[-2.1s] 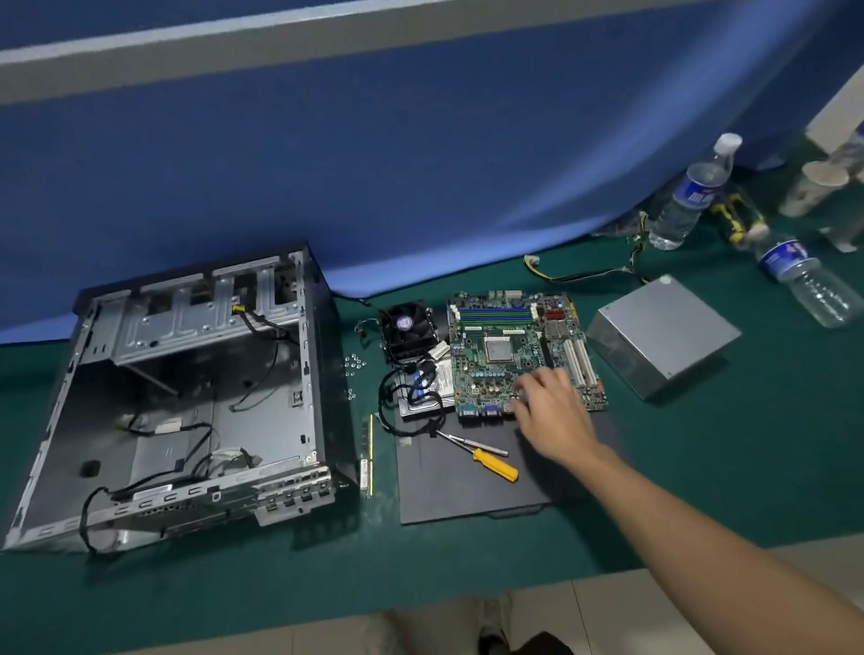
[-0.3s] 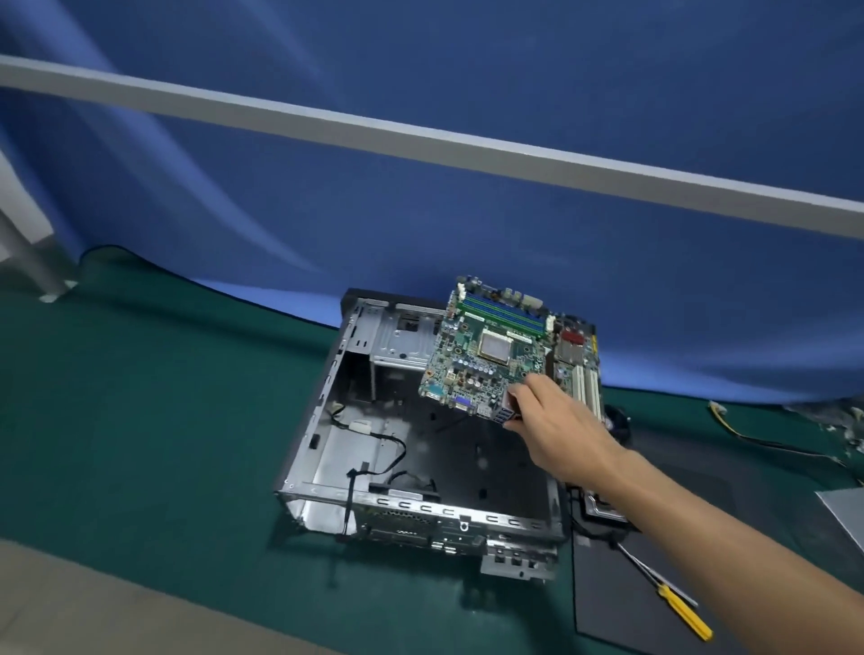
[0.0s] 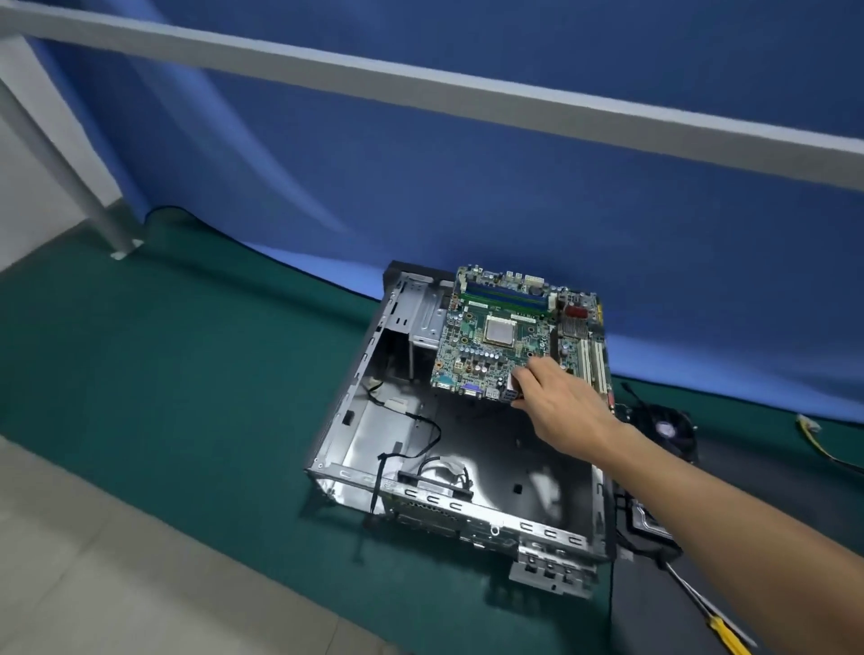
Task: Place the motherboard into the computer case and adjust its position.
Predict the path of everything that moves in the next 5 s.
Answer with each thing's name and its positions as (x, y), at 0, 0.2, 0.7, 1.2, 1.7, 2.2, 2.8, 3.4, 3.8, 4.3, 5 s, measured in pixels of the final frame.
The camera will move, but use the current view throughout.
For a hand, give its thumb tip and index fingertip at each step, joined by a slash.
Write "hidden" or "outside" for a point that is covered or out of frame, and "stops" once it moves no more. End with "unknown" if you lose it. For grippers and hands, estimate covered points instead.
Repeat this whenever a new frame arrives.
green motherboard: hidden hidden hidden (523, 337) (528, 340) (530, 342) (527, 343) (526, 352) (526, 354) (530, 343) (488, 293)
short black case fan cable: (439, 463) (439, 463) (439, 463) (439, 463) (453, 467) (424, 471) (418, 462) (443, 426) (459, 421) (456, 420) (463, 444)

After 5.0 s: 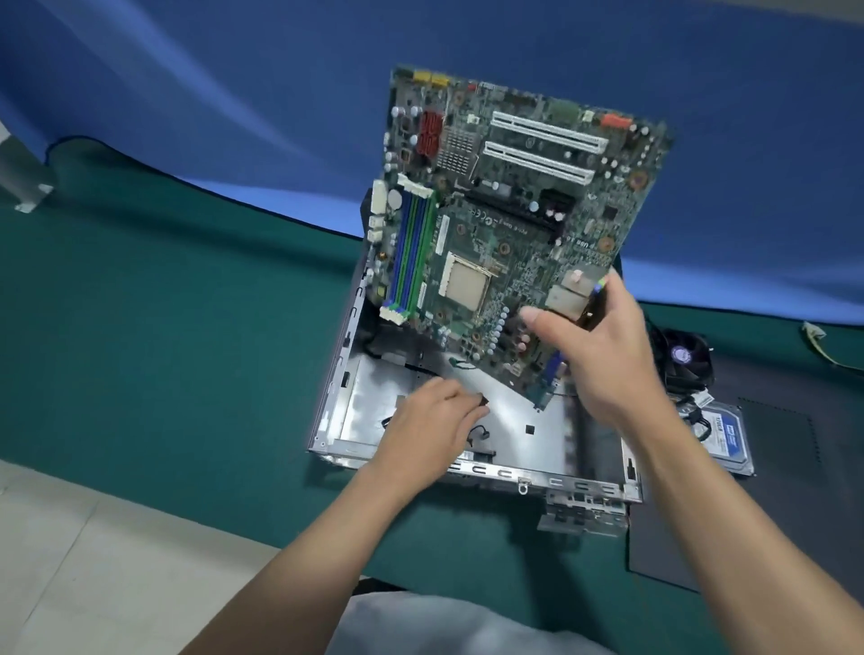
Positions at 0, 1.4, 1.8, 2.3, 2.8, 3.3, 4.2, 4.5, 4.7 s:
green motherboard: (510, 230) (482, 347) (569, 321) (560, 423) (481, 409) (498, 385) stops
long black cable with white tag: (440, 378) (440, 378) (440, 378) (414, 386) (415, 402) (403, 406) hidden hidden hidden
short black case fan cable: (479, 402) hidden (454, 408) (405, 429) hidden hidden hidden hidden hidden
left hand: (484, 403)/(478, 403) (491, 407)/(485, 402) (464, 404)/(458, 402) (417, 400)/(413, 403) (395, 412)/(389, 417) (391, 410)/(386, 422) (408, 411)/(398, 410) (436, 386)/(430, 390) (434, 382)/(428, 385)
right hand: (521, 309)/(556, 289) (519, 366)/(520, 344) (625, 355)/(646, 345) (690, 399)/(688, 400) (536, 414)/(534, 409) (478, 383)/(502, 384) (480, 405)/(483, 399) (479, 410)/(479, 409) (509, 433)/(507, 418)

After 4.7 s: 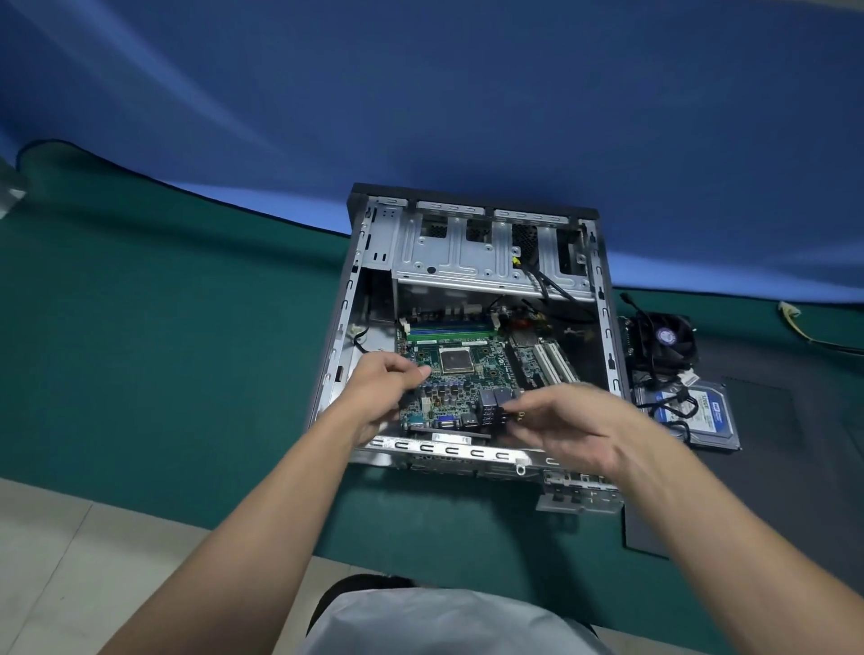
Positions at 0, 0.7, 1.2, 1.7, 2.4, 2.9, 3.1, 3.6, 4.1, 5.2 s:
green motherboard: (486, 369) (490, 332) (504, 336) (481, 363) (504, 360) (497, 360) (494, 354) stops
long black cable with white tag: hidden (415, 391) (416, 390) (400, 402) stops
short black case fan cable: hidden (396, 402) (405, 407) (416, 409) (424, 403) (429, 398) (431, 396) (431, 396) (417, 392) (454, 388)
left hand: (429, 370)/(423, 374) (375, 347)/(385, 348) (394, 355)/(402, 355) (392, 338)/(396, 342) (509, 327)/(491, 330) (439, 315)/(435, 324) (440, 318)/(449, 311) (410, 353)/(416, 332) (424, 364)/(423, 366) (448, 396)/(459, 385)
right hand: (506, 414)/(503, 401) (483, 360)/(493, 339) (504, 352)/(505, 336) (465, 414)/(466, 373) (487, 412)/(508, 405) (504, 404)/(503, 399) (492, 389)/(484, 380) (487, 401)/(487, 384) (488, 410)/(488, 393) (487, 404)/(486, 391)

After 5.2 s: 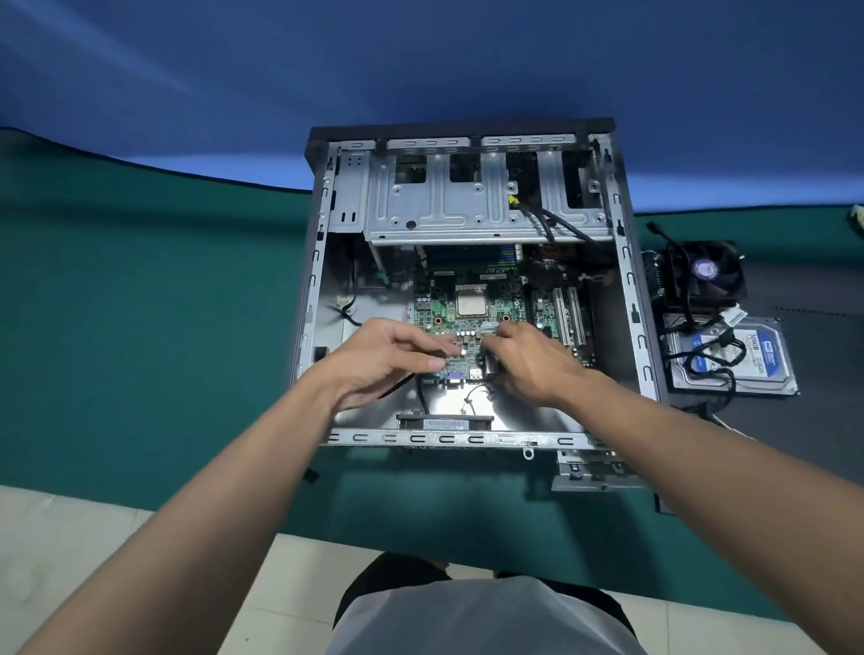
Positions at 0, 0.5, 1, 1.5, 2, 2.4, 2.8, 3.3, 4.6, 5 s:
short black case fan cable: (420, 388) (424, 373) (401, 357) (416, 384) (423, 386) (416, 379) (427, 391) (431, 392) (432, 388) (442, 385)
left hand: (439, 375)/(452, 360) (439, 373)/(451, 353) (413, 320)/(408, 294) (421, 341)/(428, 342) (434, 351)/(441, 347) (444, 352)/(436, 351) (438, 355)/(433, 367) (430, 363)/(433, 361) (429, 359)/(437, 353) (446, 355)/(445, 356)

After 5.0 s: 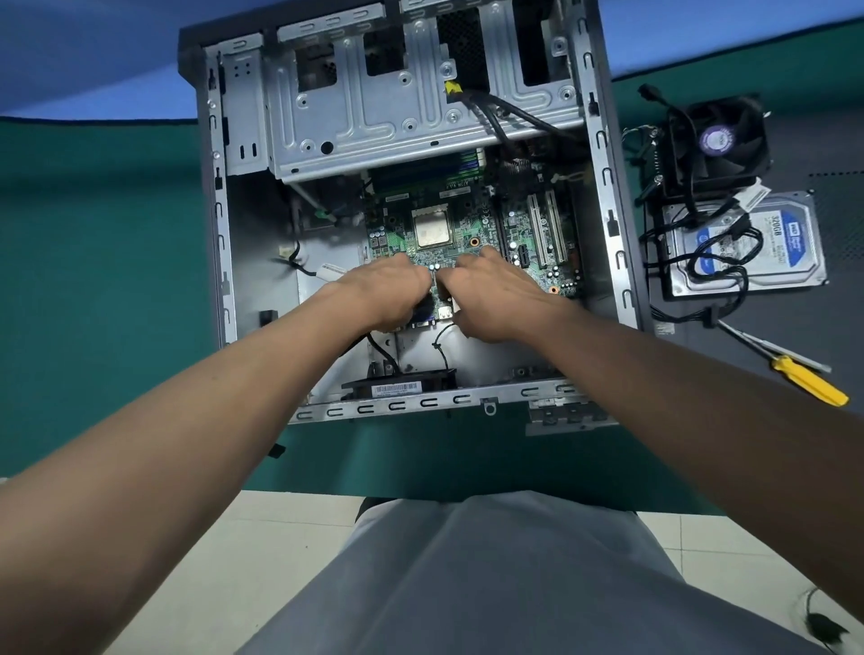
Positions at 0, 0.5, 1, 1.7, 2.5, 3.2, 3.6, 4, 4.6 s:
short black case fan cable: (379, 350) (378, 352) (367, 339) (374, 347) (377, 353) (376, 352) (376, 352) (375, 348) (385, 301)
left hand: (409, 296)/(406, 299) (392, 307)/(394, 308) (393, 264)/(403, 277) (373, 327)/(391, 303) (399, 301)/(404, 297) (393, 301)/(402, 299) (395, 300)/(398, 301) (399, 303)/(403, 299) (468, 358)/(445, 353)
right hand: (467, 307)/(450, 283) (471, 305)/(454, 293) (472, 305)/(452, 291) (464, 307)/(449, 294) (463, 310)/(453, 298) (463, 310)/(456, 300) (463, 305)/(453, 294) (468, 303)/(456, 296) (476, 305)/(469, 291)

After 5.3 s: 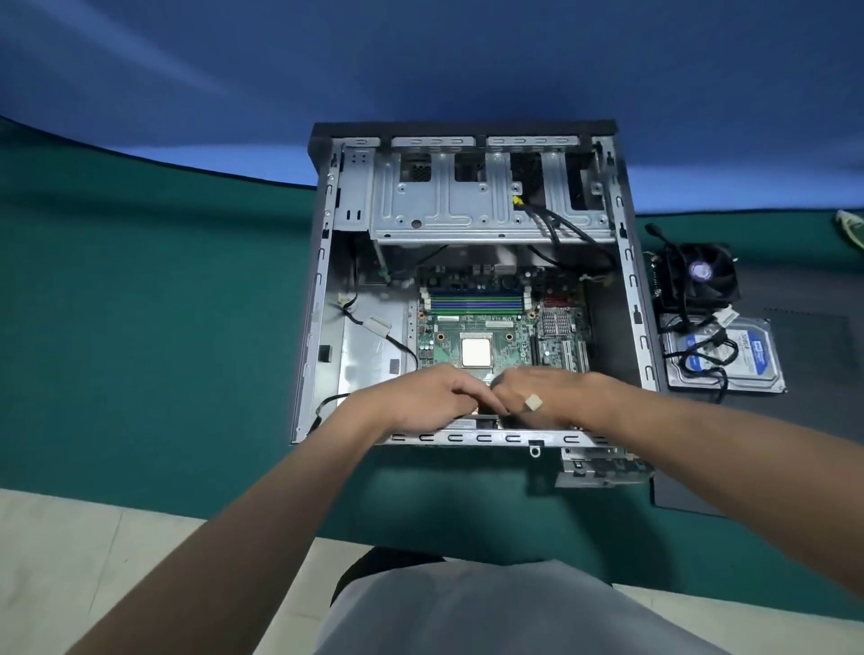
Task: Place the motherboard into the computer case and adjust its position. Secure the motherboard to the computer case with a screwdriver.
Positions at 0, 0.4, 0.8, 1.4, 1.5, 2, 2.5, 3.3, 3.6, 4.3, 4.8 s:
green motherboard: (502, 351) (501, 351) (501, 353) (503, 354) (499, 355) (497, 355) (499, 351) (494, 352) (495, 351) (515, 354) (523, 353)
long black cable with white tag: (413, 358) (413, 358) (413, 358) (413, 358) (413, 358) (413, 358) (413, 358) (392, 367) (405, 371) (420, 298) (428, 327)
left hand: (472, 396)/(506, 412) (345, 296)/(326, 241) (345, 292)/(318, 222) (347, 296)/(317, 221) (345, 294)/(317, 224) (451, 369)/(434, 395) (431, 365)/(420, 383) (349, 373)/(368, 374) (362, 371)/(365, 371) (399, 337)/(400, 327) (425, 373)/(413, 346)
right hand: (506, 404)/(520, 411) (517, 413)/(505, 423) (435, 279)/(456, 288) (463, 310)/(460, 287) (480, 324)/(477, 298) (503, 409)/(500, 414) (512, 408)/(504, 391) (501, 380)/(512, 377) (495, 385)/(521, 393) (519, 392)/(532, 400) (522, 381)/(531, 391)

